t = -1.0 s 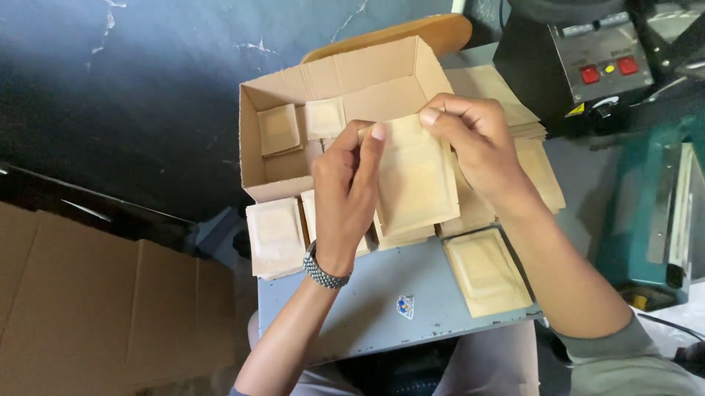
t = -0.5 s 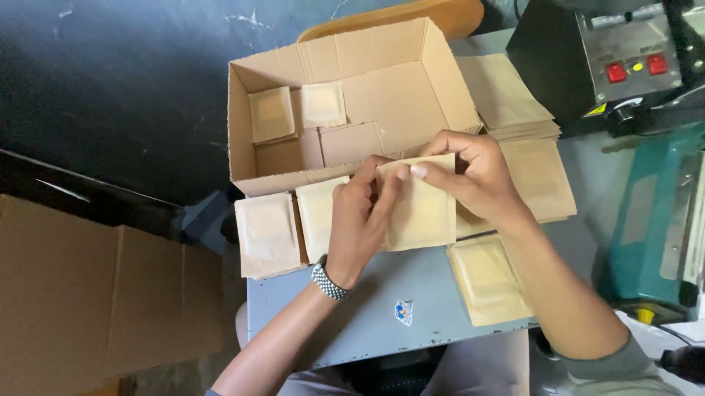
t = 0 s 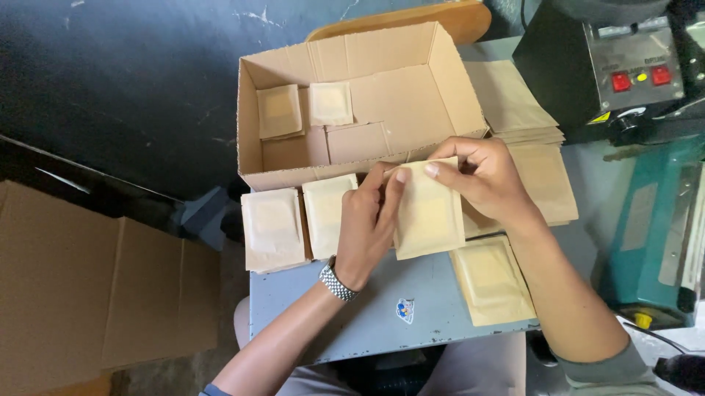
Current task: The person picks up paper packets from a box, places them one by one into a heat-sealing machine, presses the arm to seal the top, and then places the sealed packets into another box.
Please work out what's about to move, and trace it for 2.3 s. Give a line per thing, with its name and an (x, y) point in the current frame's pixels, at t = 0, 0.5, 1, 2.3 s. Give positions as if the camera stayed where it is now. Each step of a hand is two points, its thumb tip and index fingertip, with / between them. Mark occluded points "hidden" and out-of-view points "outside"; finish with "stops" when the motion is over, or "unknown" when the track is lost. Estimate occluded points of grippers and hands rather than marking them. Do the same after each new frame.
tan paper packet: (426, 208) (420, 205) (406, 228) (396, 195)
left hand: (396, 173)/(406, 181) (383, 170)/(396, 183) (406, 180)/(411, 179) (359, 168)/(366, 191)
right hand: (426, 169)/(426, 171) (424, 164)/(424, 167) (426, 190)/(414, 186) (420, 168)/(432, 172)

